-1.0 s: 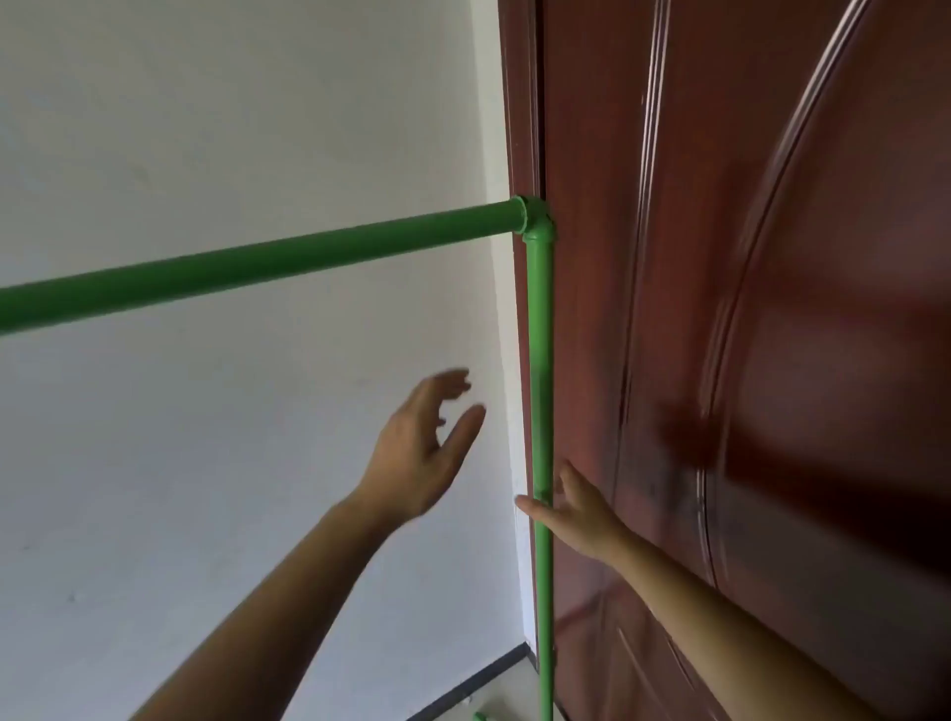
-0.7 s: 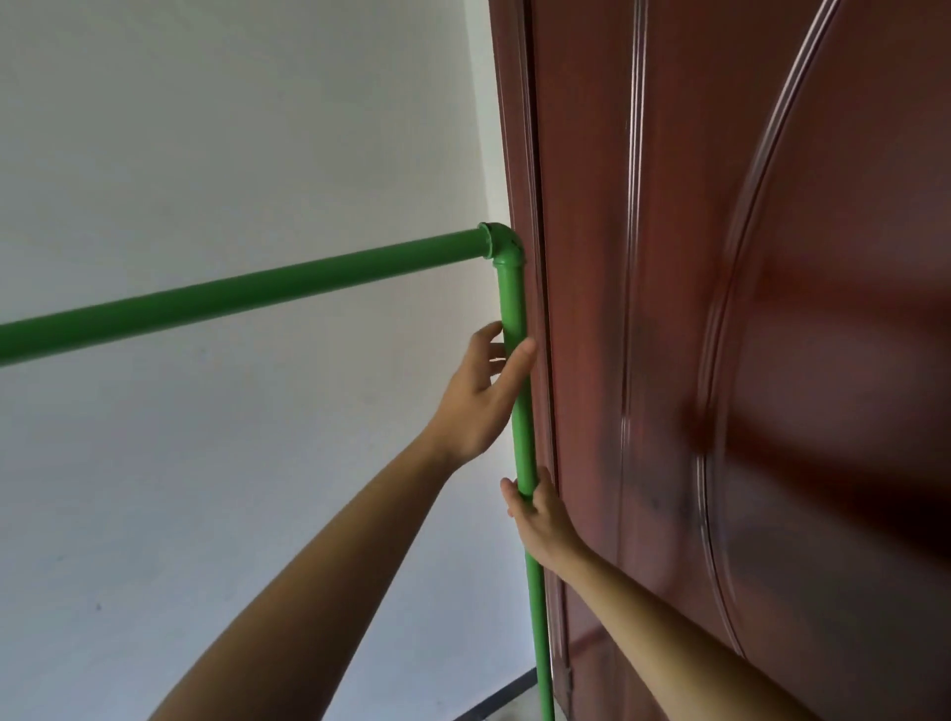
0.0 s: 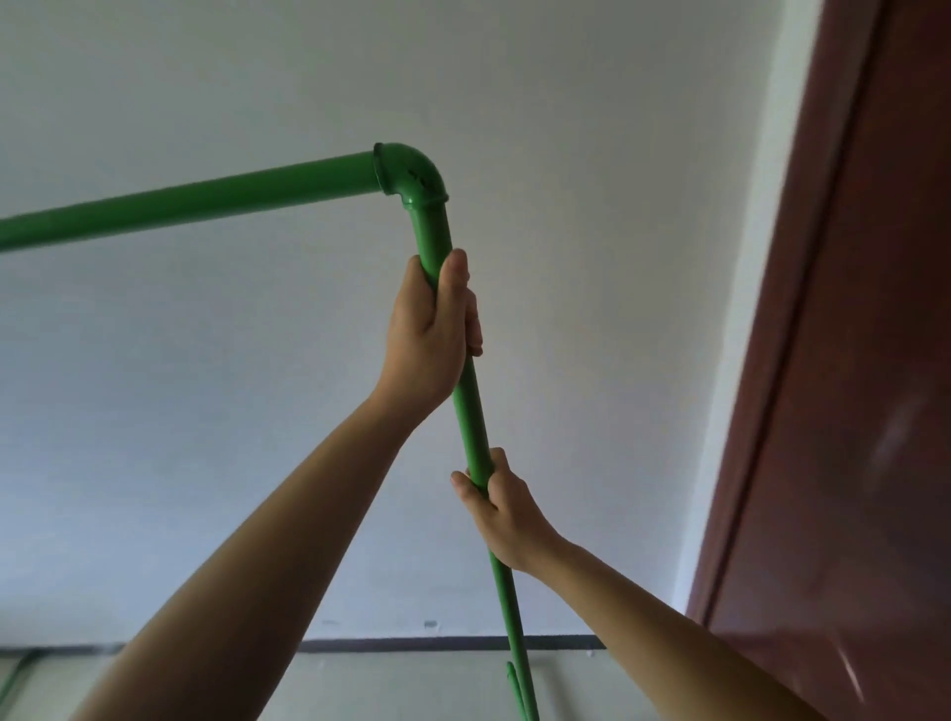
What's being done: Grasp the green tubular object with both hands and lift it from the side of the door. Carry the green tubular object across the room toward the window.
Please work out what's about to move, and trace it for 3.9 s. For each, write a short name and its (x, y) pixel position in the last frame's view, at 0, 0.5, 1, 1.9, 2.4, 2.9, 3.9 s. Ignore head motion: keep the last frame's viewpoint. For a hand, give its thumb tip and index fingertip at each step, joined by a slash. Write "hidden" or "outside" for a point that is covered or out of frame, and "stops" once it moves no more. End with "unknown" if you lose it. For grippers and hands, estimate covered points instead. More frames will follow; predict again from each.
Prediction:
green tubular clothes rack: (431, 230) (418, 257) (437, 259) (435, 264) (293, 300) outside outside
left hand: (454, 253)/(466, 278) (446, 290)/(447, 309) (410, 280)/(392, 273) (176, 184)/(169, 237) outside outside outside
right hand: (455, 474)/(474, 481) (441, 463)/(457, 478) (440, 454)/(457, 477) (439, 478)/(468, 501) (352, 515)/(390, 538) (140, 550)/(190, 573) outside

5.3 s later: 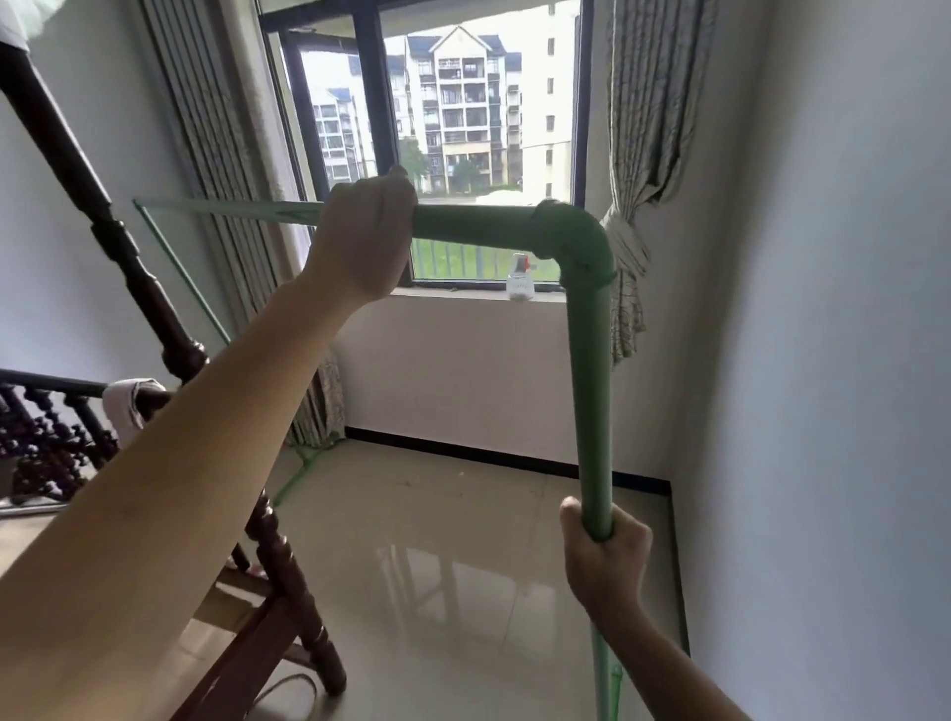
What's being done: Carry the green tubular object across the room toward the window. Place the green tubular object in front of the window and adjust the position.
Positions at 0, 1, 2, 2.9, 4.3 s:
green tubular clothes rack: (588, 312) (534, 234) (524, 219) (589, 210) (618, 194)
left hand: (396, 165)/(402, 228) (459, 176)/(469, 189) (469, 182)/(462, 194) (524, 174)/(488, 177) (589, 177)/(571, 176)
right hand: (566, 503)/(588, 548) (525, 346)/(542, 353) (509, 309)/(522, 313) (575, 286)/(585, 299) (605, 269)/(611, 276)

